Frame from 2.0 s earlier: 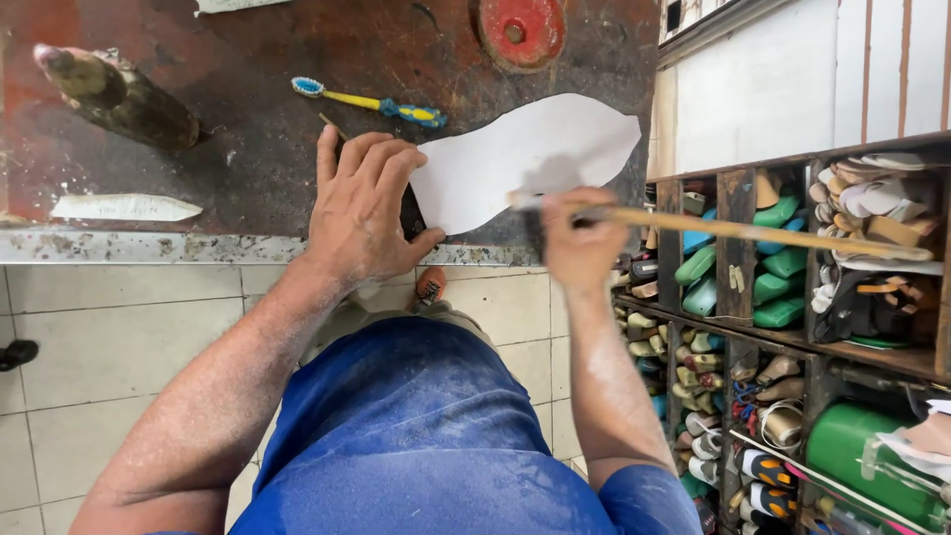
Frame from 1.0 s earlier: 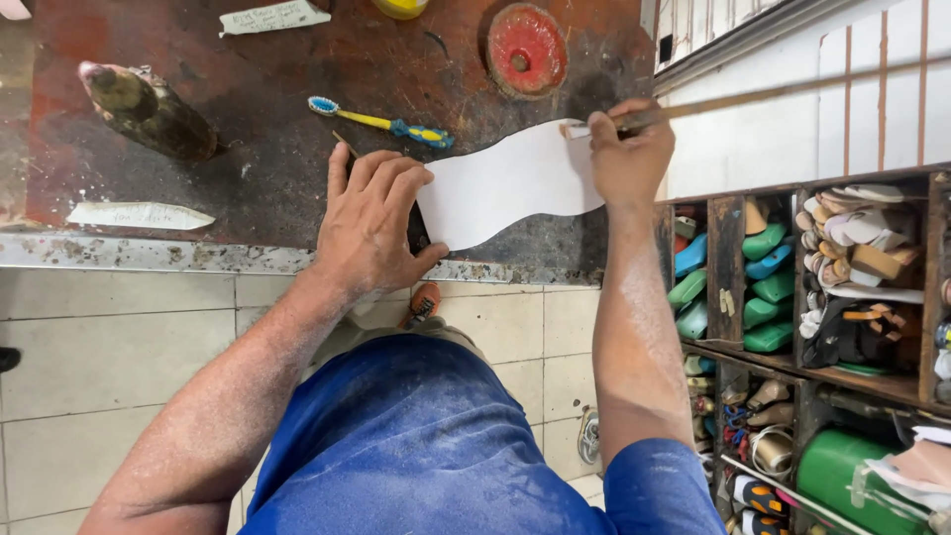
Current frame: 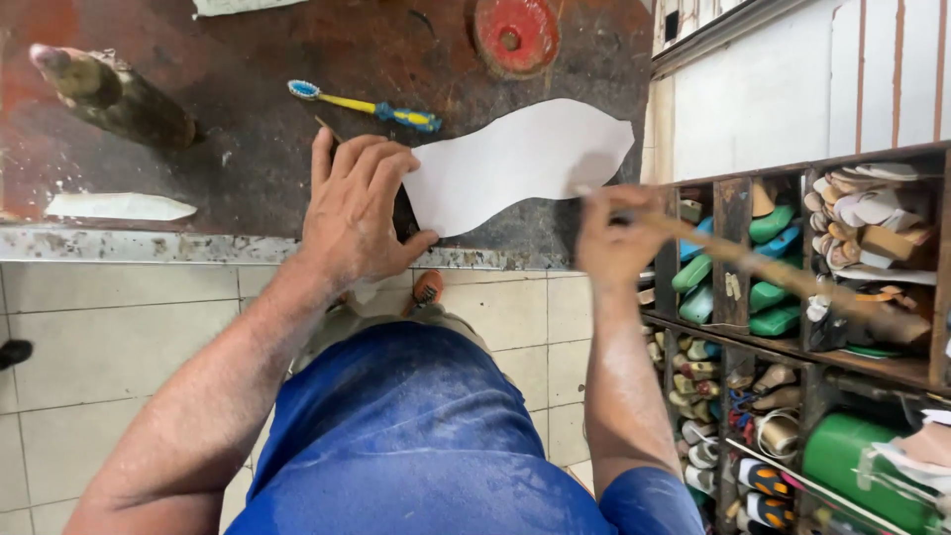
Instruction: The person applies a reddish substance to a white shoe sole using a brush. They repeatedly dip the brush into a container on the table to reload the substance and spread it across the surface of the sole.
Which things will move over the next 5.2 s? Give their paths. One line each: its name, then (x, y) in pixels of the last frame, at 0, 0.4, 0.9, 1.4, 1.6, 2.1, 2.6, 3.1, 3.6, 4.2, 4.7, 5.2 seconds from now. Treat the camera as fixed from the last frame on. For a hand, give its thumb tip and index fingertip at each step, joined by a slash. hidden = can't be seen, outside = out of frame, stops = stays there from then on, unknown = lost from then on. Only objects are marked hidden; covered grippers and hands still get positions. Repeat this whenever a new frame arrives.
long wooden-handled paintbrush: (750, 260) (757, 126) outside outside outside (644, 114) (639, 91) (666, 111) (618, 54) (644, 23) (630, 102) (626, 80)
left hand: (427, 239)/(414, 164) (439, 239)/(407, 161) (435, 241)/(407, 159) (437, 243)/(410, 156) (435, 244)/(410, 158) (428, 238)/(403, 150) (426, 237)/(384, 113) (425, 238)/(389, 125) (427, 236)/(390, 125) (422, 238)/(395, 134) (422, 234)/(404, 138) (425, 235)/(404, 138)
right hand: (573, 197)/(584, 198) (584, 82)/(594, 71) (539, 10)/(540, 21) (563, 2)/(565, 10) outside/(584, 1) (473, 146)/(492, 142) (470, 134)/(485, 130) (493, 147)/(511, 144) (457, 144)/(472, 138) (505, 113)/(513, 112) (458, 149)/(477, 146) (444, 155)/(456, 148)

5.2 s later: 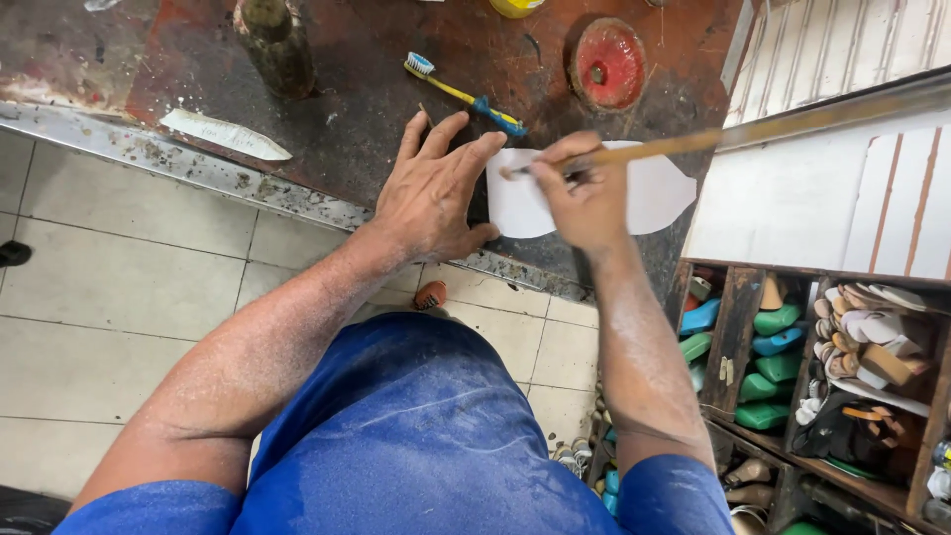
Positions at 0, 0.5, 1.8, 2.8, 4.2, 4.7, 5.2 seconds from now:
long wooden-handled paintbrush: (721, 137) (768, 185) (779, 14) (693, 192) (690, 161) (667, 119) (772, 226)
left hand: (487, 233)/(498, 138) (500, 247)/(502, 122) (596, 118)/(628, 9) (558, 89)/(575, 88) (438, 176)/(478, 134) (455, 181)/(488, 135) (485, 224)/(502, 142)
right hand: (529, 163)/(542, 160) (580, 192)/(594, 189) (670, 41)/(679, 41) (543, 209)/(561, 202) (521, 199)/(532, 198) (541, 172)/(561, 165) (643, 193)/(659, 197)

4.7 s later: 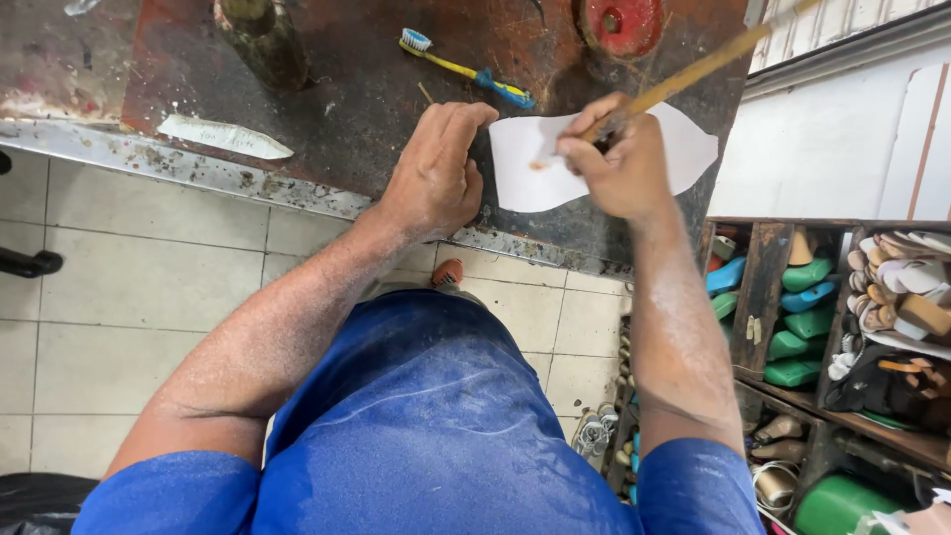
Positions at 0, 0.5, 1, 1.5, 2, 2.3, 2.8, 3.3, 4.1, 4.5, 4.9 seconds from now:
long wooden-handled paintbrush: (687, 77) (806, 184) (745, 227) (734, 249) (791, 252) (771, 259) (745, 195) (830, 263) (878, 120) (898, 63) outside
left hand: (463, 163)/(493, 112) (497, 206)/(509, 118) (494, 206)/(507, 125) (494, 206)/(509, 129) (495, 206)/(510, 132) (497, 204)/(509, 130) (491, 203)/(510, 126) (483, 177)/(499, 108) (596, 53)/outside (637, 61)/outside (578, 132)/(594, 68)
right hand: (553, 146)/(573, 137) (662, 158)/(679, 162) (555, 194)/(576, 199) (551, 177)/(564, 189) (624, 185)/(629, 193) (578, 207)/(591, 212) (544, 169)/(556, 176) (693, 226)/(705, 227) (715, 68)/(722, 67) (724, 20)/(739, 18) (750, 90)/(763, 83)

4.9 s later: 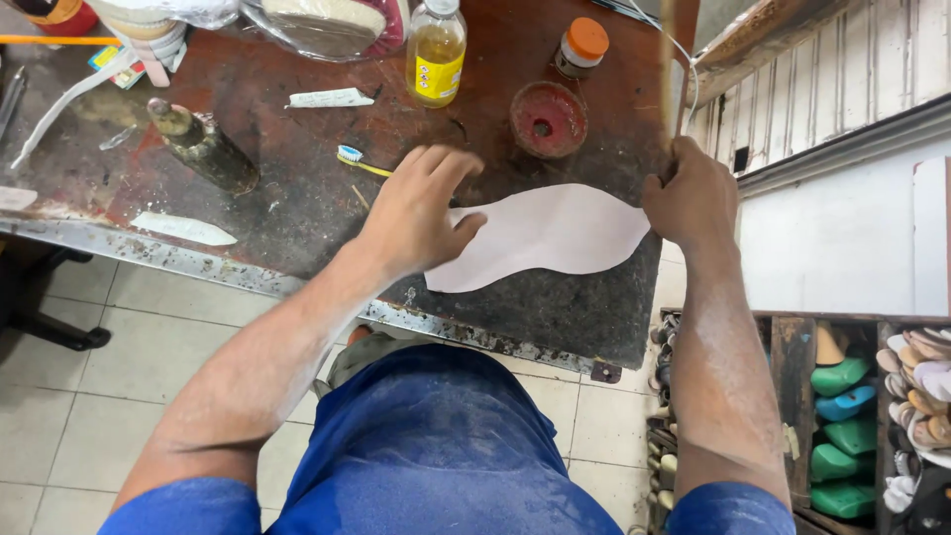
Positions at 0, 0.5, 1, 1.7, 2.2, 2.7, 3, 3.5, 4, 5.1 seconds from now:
long wooden-handled paintbrush: (669, 82) (587, 126) (576, 139) (576, 139) (576, 139) (576, 139) (576, 139) (576, 139) (576, 139) (659, 300)
dark grimy squeeze bottle with nozzle: (208, 149) (208, 149) (231, 155) (586, 283) (550, 280) (542, 263) (562, 260) (584, 275) (382, 233) (236, 151)
left hand: (476, 222)/(476, 170) (347, 290)/(334, 269) (252, 188)/(193, 151) (415, 311)/(400, 207) (433, 303)/(417, 206) (423, 302)/(413, 220) (422, 300)/(412, 223) (433, 300)/(394, 220) (396, 269)/(343, 187) (425, 299)/(411, 218)
right hand: (654, 188)/(665, 181) (582, 151)/(600, 114) (295, 258)/(255, 176) (537, 290)/(579, 267) (573, 324)/(556, 266) (567, 289)/(541, 252) (589, 280)/(565, 248) (540, 311)/(578, 283) (484, 280)/(495, 233) (511, 269)/(533, 265)

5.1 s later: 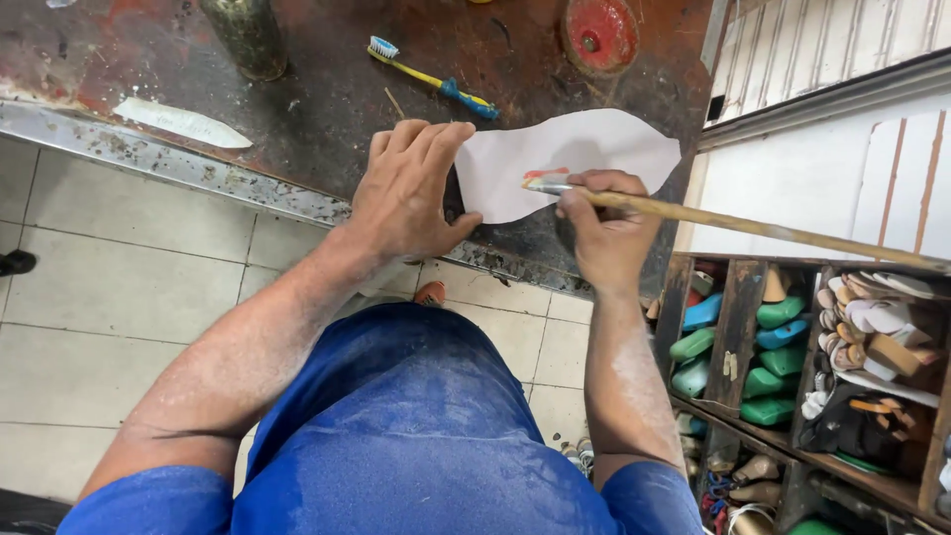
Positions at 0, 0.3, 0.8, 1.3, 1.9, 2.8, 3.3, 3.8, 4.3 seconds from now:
long wooden-handled paintbrush: (736, 223) (753, 213) (709, 219) (764, 270) (709, 234) (693, 194) (677, 224) (663, 94) (622, 90)
left hand: (469, 219)/(470, 125) (463, 220)/(464, 124) (460, 215)/(462, 130) (458, 215)/(460, 133) (453, 216)/(459, 137) (425, 188)/(454, 135) (423, 184)/(455, 136) (407, 174)/(432, 117) (455, 216)/(453, 121)
right hand: (563, 190)/(590, 185) (565, 181)/(588, 180) (536, 179)/(558, 185) (622, 194)/(633, 205) (555, 181)/(573, 190) (535, 201)/(552, 199) (504, 201)/(524, 203) (473, 122)/(486, 123) (528, 164)/(541, 158)

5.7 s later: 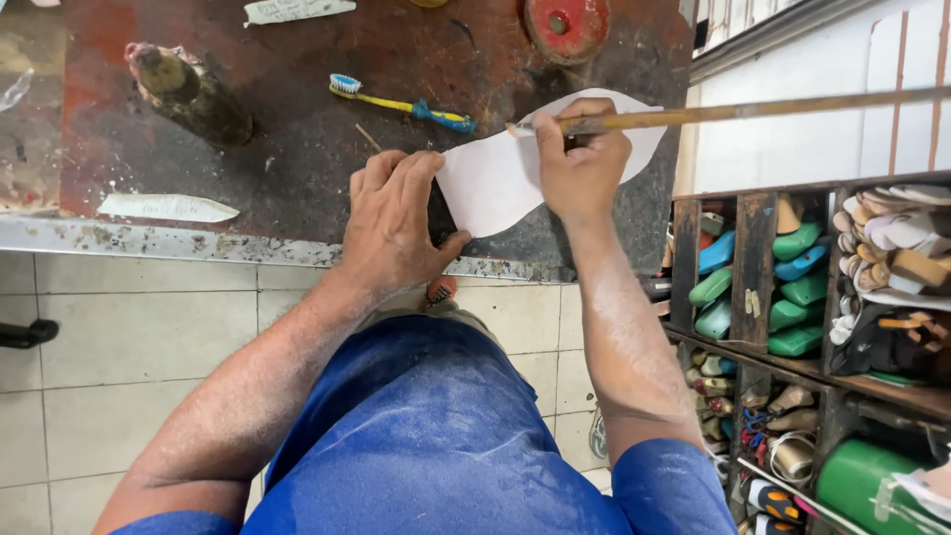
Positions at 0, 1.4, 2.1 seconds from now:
long wooden-handled paintbrush: (731, 111) (687, 137) (723, 167)
right hand: (541, 115)/(557, 121) (507, 206)/(527, 199) (547, 145)/(568, 146)

